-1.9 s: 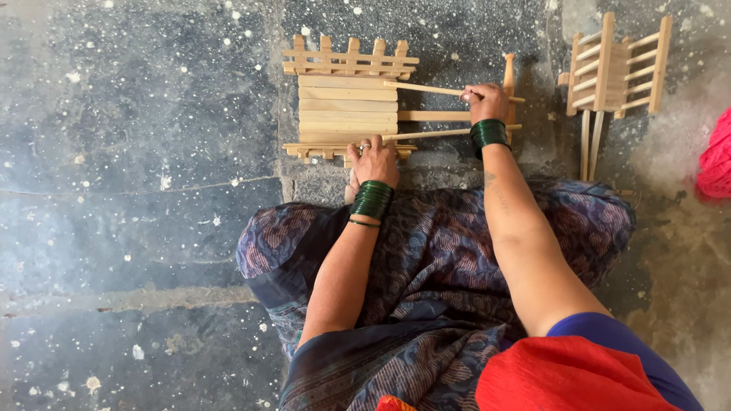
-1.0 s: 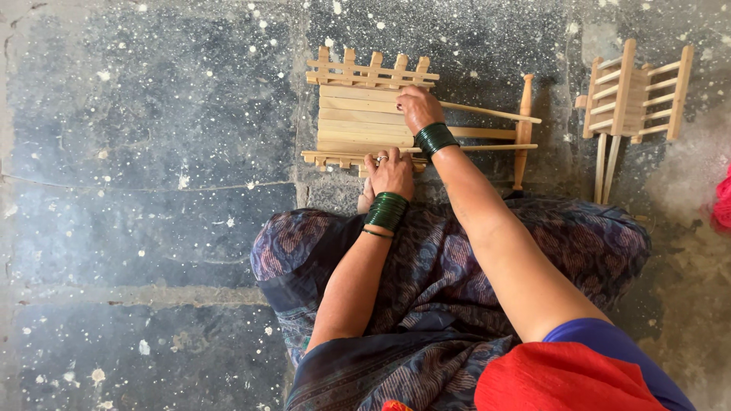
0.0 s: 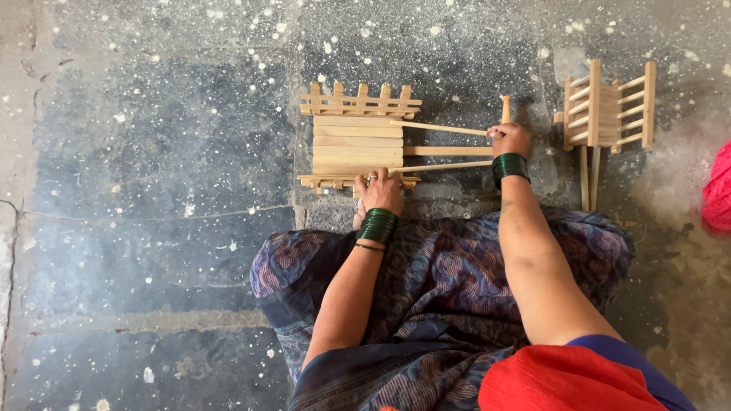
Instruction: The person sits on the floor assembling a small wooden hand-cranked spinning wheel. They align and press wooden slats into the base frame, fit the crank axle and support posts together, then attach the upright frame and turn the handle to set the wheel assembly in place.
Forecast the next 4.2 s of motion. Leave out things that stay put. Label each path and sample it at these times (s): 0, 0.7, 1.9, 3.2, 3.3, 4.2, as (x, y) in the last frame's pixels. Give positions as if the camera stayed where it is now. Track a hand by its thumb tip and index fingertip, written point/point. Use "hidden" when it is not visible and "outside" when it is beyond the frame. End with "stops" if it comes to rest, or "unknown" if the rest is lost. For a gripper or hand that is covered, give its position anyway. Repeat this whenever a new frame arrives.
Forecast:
small dark red sandpaper piece: hidden (427, 130) hidden hidden hidden (447, 162)
right hand: (492, 125)/(488, 124) (426, 118)/(423, 124) (510, 128)/(516, 133) (498, 147)/(493, 149) (486, 149)/(483, 152) (448, 156)/(443, 158)

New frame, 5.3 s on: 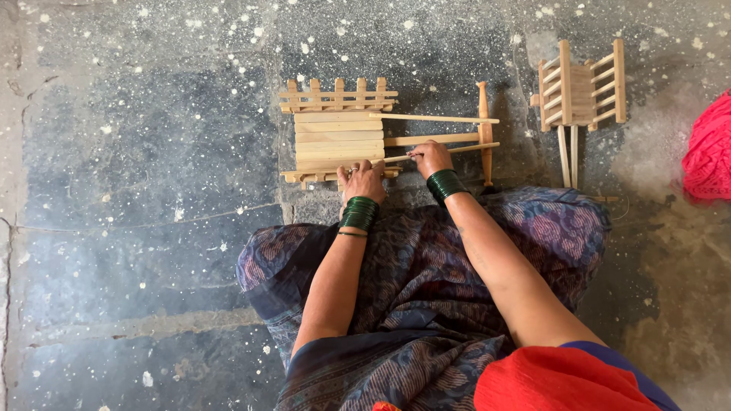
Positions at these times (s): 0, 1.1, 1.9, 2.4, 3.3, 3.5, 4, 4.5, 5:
small dark red sandpaper piece: (411, 154) (409, 155) (393, 146) (444, 140) hidden hidden hidden hidden hidden
right hand: (412, 151)/(408, 151) (405, 152)/(403, 155) (391, 142)/(390, 143) (443, 135)/(441, 136) (461, 130)/(460, 131) (494, 129)/(494, 130) (479, 147)/(485, 145) (474, 137)/(476, 144) (424, 164)/(421, 165)

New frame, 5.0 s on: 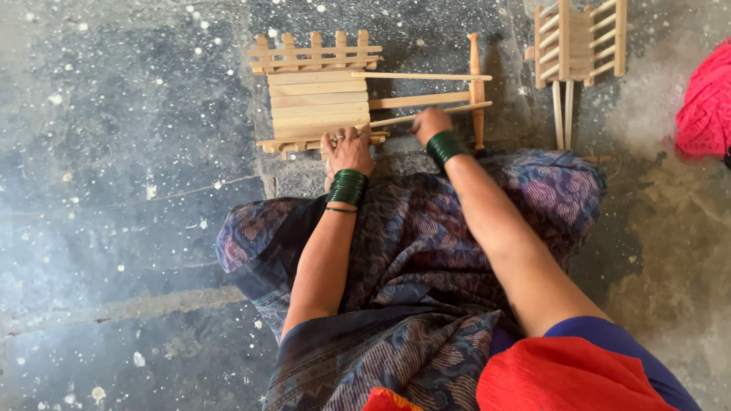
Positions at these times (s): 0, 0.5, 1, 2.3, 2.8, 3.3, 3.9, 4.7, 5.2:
small dark red sandpaper piece: hidden (380, 133) (379, 132) (364, 129) (350, 113) (313, 96) (360, 94) (424, 91) hidden
left hand: (360, 153)/(367, 124) (370, 144)/(370, 132) (379, 152)/(368, 131) unknown
right hand: (414, 126)/(410, 128) (384, 129)/(381, 128) (385, 129)/(381, 131) (364, 126)/(363, 124) (352, 108)/(351, 110) (318, 91)/(315, 95) (345, 82)/(345, 84) (420, 84)/(421, 76) (419, 118)/(414, 123)

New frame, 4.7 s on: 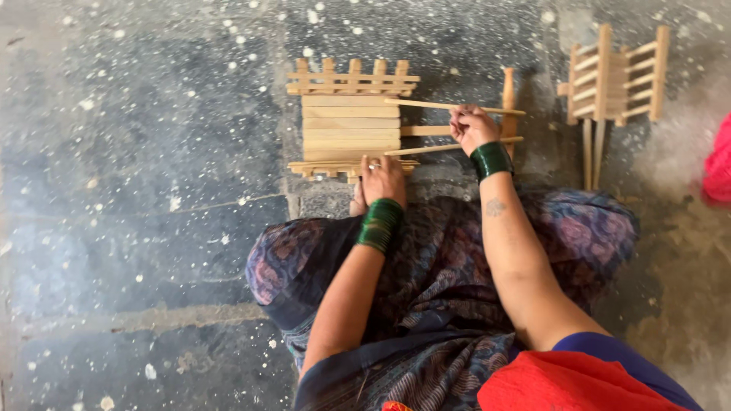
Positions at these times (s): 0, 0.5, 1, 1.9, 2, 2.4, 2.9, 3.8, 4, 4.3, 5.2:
wooden toy cart with picket sides and long shafts: (362, 127) (359, 127) (369, 118) (431, 114) (430, 114) (410, 97) (412, 102) (402, 106) (401, 106) (401, 106) (398, 100)
small dark red sandpaper piece: (456, 123) hidden hidden hidden hidden hidden hidden (451, 142) (458, 130) (456, 128) (429, 117)
left hand: (394, 173)/(391, 160) (387, 167)/(390, 164) (386, 151)/(398, 140) (402, 146)/(361, 114) (409, 152)/(351, 113) (399, 142)/(348, 106) (390, 116)/(350, 67) (396, 90)/(356, 39) (396, 89)/(354, 40) (396, 89)/(352, 41) (393, 82)/(349, 34)
right hand: (452, 115)/(454, 108) (447, 148)/(442, 153) (467, 99)/(457, 101) (443, 84)/(444, 84) (440, 87)/(442, 83) (404, 114)/(409, 102) (396, 129)/(406, 93) (449, 141)/(444, 129) (463, 128)/(458, 118) (462, 135)/(456, 114) (435, 108)/(427, 103)

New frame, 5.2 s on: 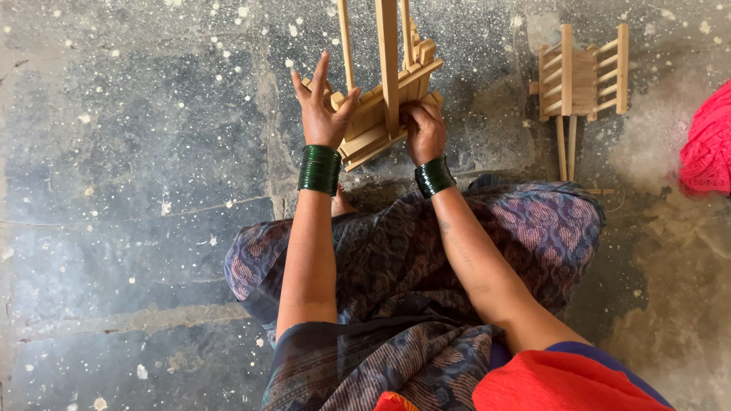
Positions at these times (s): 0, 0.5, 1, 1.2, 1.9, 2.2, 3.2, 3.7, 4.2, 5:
right hand: (412, 111)/(404, 105) (411, 122)/(410, 105) (430, 123)/(427, 111) (421, 162)/(426, 152) (418, 102)/(414, 97) (407, 118)/(402, 109) (402, 123)/(394, 116) (419, 110)/(413, 109) (408, 123)/(398, 117) (410, 119)/(402, 115)

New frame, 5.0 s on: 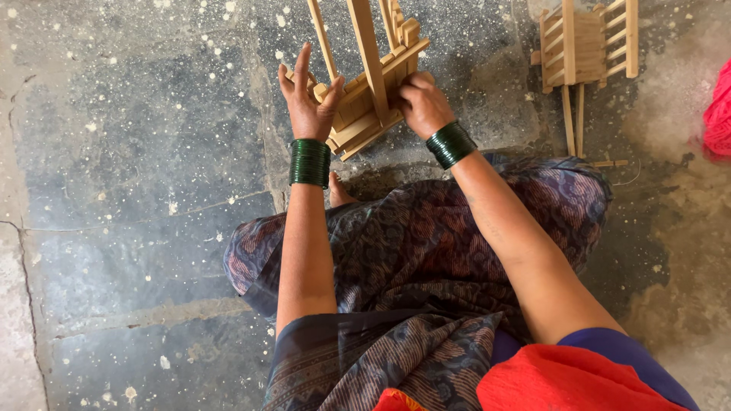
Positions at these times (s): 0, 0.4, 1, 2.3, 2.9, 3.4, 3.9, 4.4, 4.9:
small dark red sandpaper piece: hidden hidden (430, 81) (409, 89) hidden hidden (424, 77) (426, 77) (418, 83)
right hand: (407, 101)/(398, 98) (407, 102)/(392, 102) (430, 81)/(428, 78) (417, 84)/(408, 83) (405, 91)/(402, 86) (411, 88)/(404, 83) (427, 75)/(420, 72) (426, 77)/(422, 73) (415, 80)/(412, 78)

